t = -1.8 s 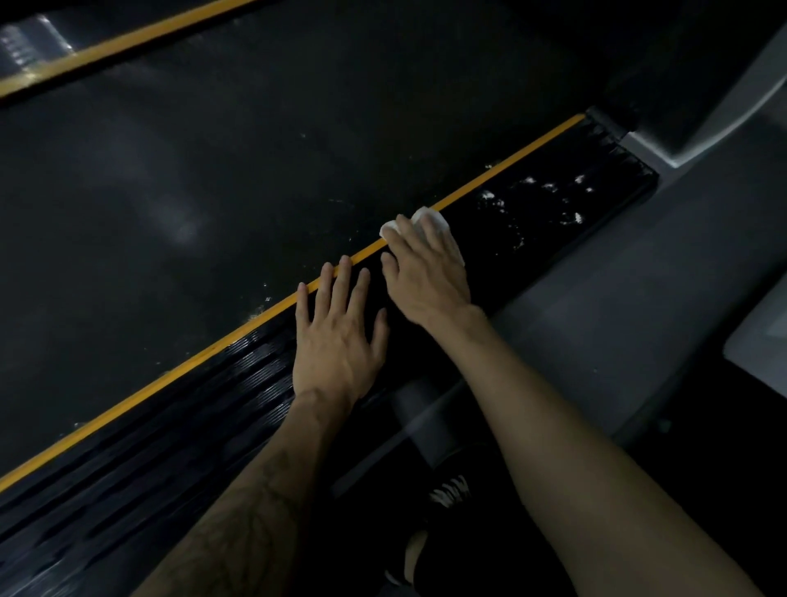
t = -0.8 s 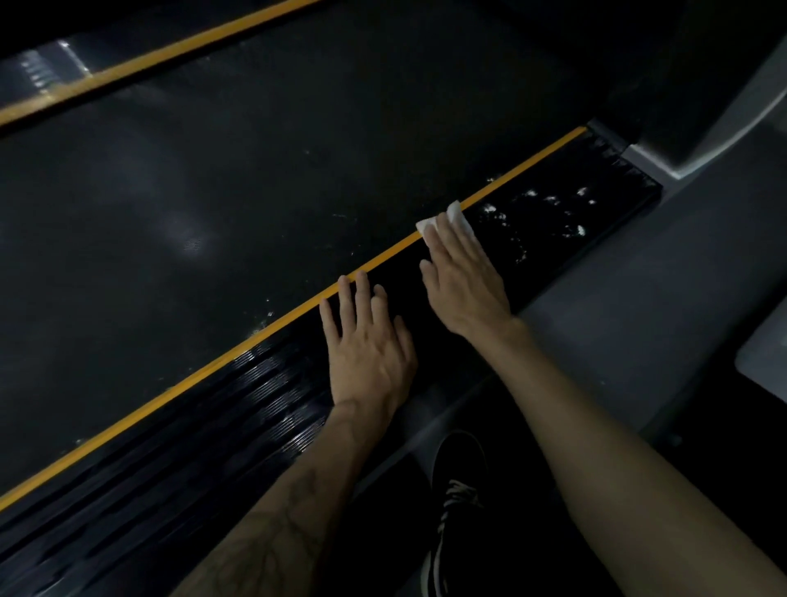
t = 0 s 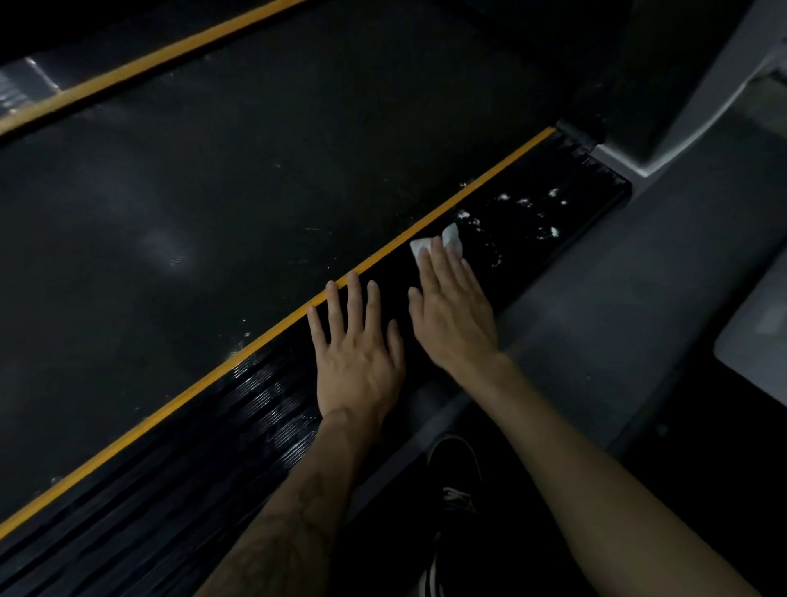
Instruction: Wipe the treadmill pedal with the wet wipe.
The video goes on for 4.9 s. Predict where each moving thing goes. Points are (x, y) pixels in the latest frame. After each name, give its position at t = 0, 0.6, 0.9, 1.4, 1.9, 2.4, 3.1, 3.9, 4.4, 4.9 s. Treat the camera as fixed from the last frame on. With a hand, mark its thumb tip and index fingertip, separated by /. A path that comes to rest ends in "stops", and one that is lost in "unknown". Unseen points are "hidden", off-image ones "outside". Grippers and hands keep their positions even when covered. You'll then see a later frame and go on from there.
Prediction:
white wet wipe: (437, 244) (447, 240) (451, 241) (464, 256) (448, 257) (470, 254) (485, 267) (481, 279) (492, 261) (496, 276)
left hand: (393, 322)/(369, 284) (401, 320)/(376, 281) (404, 318)/(381, 279) (404, 317)/(380, 278) (403, 316)/(380, 278) (411, 315)/(386, 275) (418, 315)/(396, 276) (418, 312)/(402, 274) (427, 306)/(403, 276) (430, 300)/(404, 262)
right hand: (413, 285)/(427, 246) (429, 279)/(439, 244) (434, 278)/(440, 243) (439, 298)/(454, 262) (425, 299)/(437, 262) (449, 292)/(462, 253) (458, 304)/(475, 268) (448, 318)/(470, 280) (469, 297)/(481, 260) (468, 308)/(487, 278)

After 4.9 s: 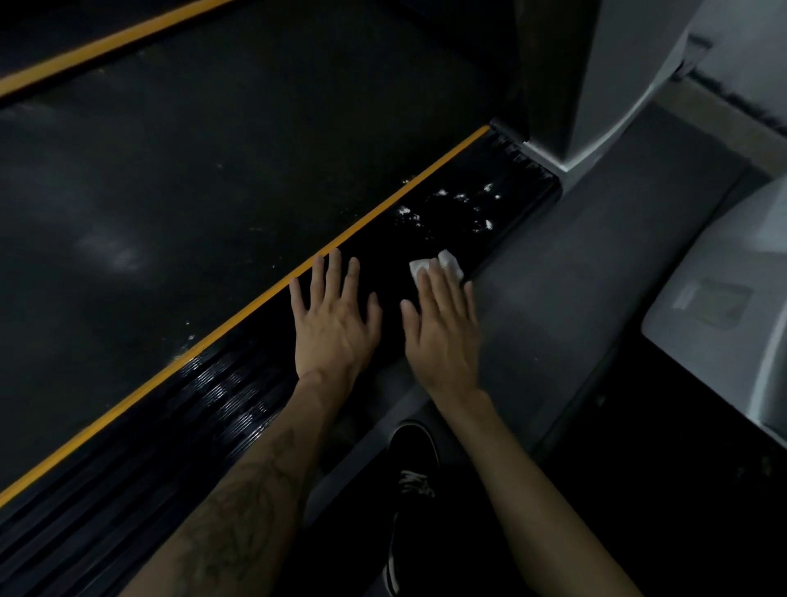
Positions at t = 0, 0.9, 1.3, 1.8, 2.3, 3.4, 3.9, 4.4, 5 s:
white wet wipe: (435, 268) (441, 249) (440, 236) (441, 234) (429, 243) (413, 223) (420, 206) (414, 217) (414, 186)
left hand: (373, 294)/(348, 258) (368, 286)/(351, 253) stops
right hand: (409, 300)/(428, 271) (416, 277)/(434, 246) (414, 264)/(430, 232) (413, 263)/(431, 230) (397, 280)/(418, 247) (390, 258)/(401, 226) (400, 231)/(408, 198) (394, 248)/(402, 214) (400, 210)/(397, 181)

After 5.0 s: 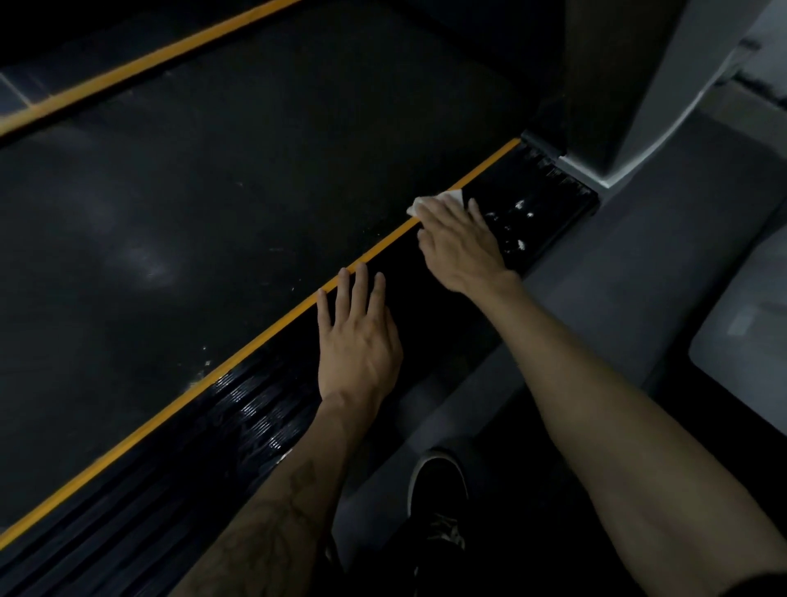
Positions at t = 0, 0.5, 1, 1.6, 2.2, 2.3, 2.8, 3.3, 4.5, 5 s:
white wet wipe: (438, 206) (426, 217) (408, 229) (429, 235) (452, 216) (448, 232) (440, 230) (458, 217) (473, 225) (473, 235)
left hand: (385, 310)/(374, 273) (391, 313)/(377, 276) (398, 307)/(377, 285) (401, 292)/(386, 257) (403, 284)/(389, 253) (403, 285)/(389, 253) (405, 282)/(392, 250) (407, 280)/(392, 250) (418, 281)/(403, 252) (424, 285)/(409, 251)
right hand: (423, 231)/(419, 201) (410, 253)/(405, 220) (401, 260)/(391, 228) (410, 267)/(414, 232) (434, 245)/(441, 210) (429, 264)/(435, 231) (422, 256)/(429, 223) (443, 242)/(448, 208) (450, 252)/(463, 219) (446, 265)/(459, 232)

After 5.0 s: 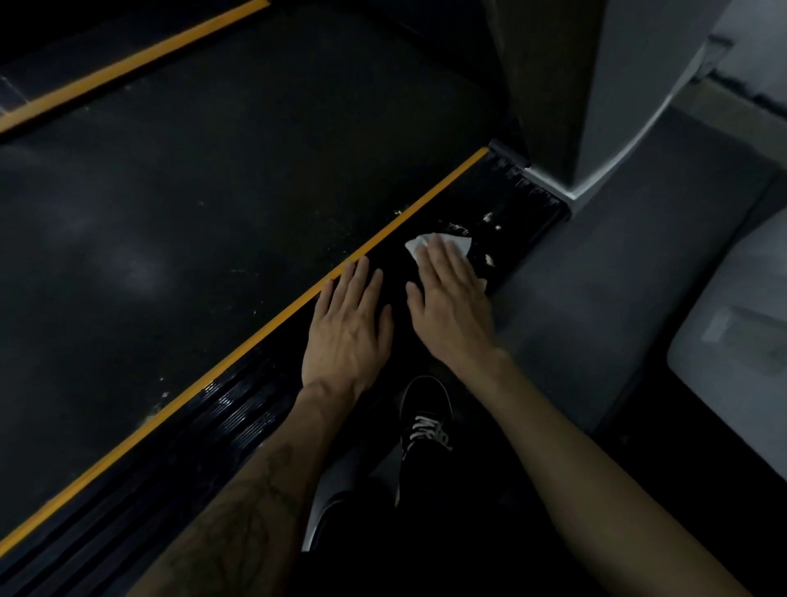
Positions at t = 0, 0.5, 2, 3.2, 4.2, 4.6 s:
white wet wipe: (439, 251) (449, 240) (476, 250) (483, 251) (484, 223) (483, 222)
left hand: (388, 305)/(374, 269) (386, 304)/(374, 270) (407, 296)/(395, 261) stops
right hand: (411, 283)/(426, 247) (427, 268)/(440, 231) (456, 278)/(466, 246) (449, 279)/(467, 247) (459, 251)/(474, 214) (450, 248)/(473, 213)

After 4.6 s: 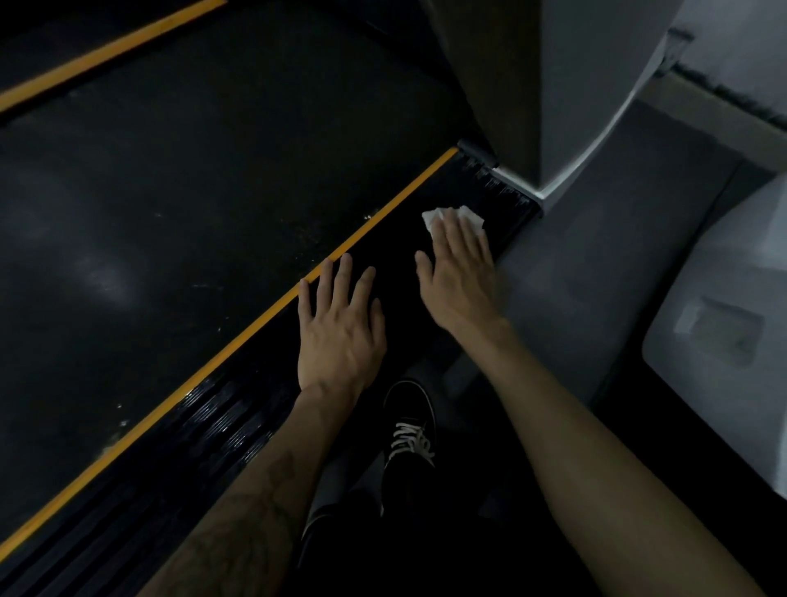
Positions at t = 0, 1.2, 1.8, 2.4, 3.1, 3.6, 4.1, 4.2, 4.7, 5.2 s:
white wet wipe: (454, 224) (400, 214) (412, 194) (403, 214) (422, 222) (452, 208) (452, 230) (450, 220) (465, 224) (451, 222)
left hand: (377, 299)/(367, 265) (375, 298)/(366, 265) (375, 298)/(366, 265) (375, 297)/(366, 265) (386, 290)/(378, 264) (396, 286)/(386, 253) stops
right hand: (421, 252)/(443, 216) (379, 244)/(377, 209) (398, 214)/(392, 193) (387, 242)/(380, 212) (403, 254)/(408, 217) (432, 234)/(443, 199) (418, 263)/(437, 227) (423, 253)/(437, 216) (430, 247)/(452, 220) (418, 253)/(434, 219)

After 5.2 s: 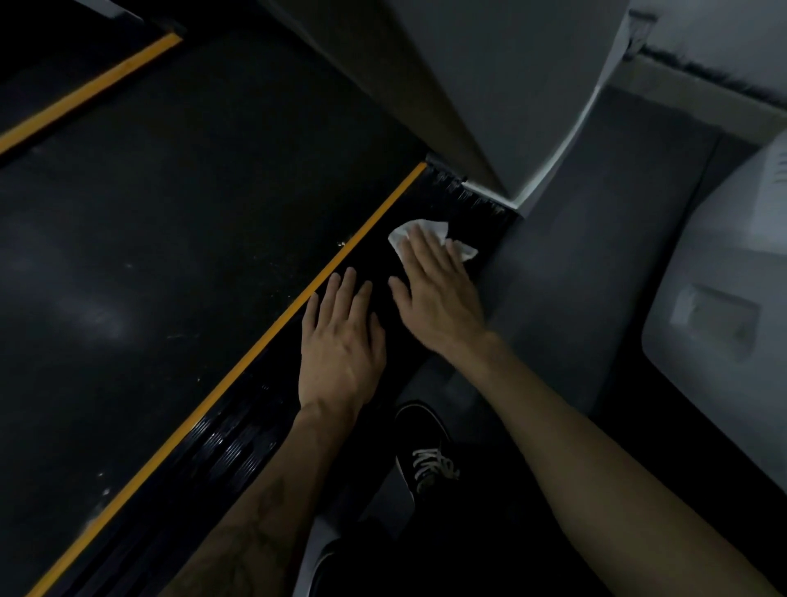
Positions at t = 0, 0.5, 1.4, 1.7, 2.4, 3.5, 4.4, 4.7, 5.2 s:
white wet wipe: (425, 241) (446, 218) (435, 245) (446, 253) (459, 238) (473, 229) (468, 233) (481, 219) (484, 214)
left hand: (374, 314)/(362, 283) (376, 313)/(363, 282) (384, 311)/(375, 275) (385, 307)/(373, 278) (400, 302)/(381, 266) (400, 299)/(381, 264) stops
right hand: (394, 277)/(408, 240) (420, 244)/(431, 206) (408, 280)/(420, 245) (416, 288)/(432, 250) (431, 270)/(440, 234) (445, 258)/(458, 224) (434, 270)/(455, 232) (444, 254)/(465, 216) (451, 246)/(468, 212)

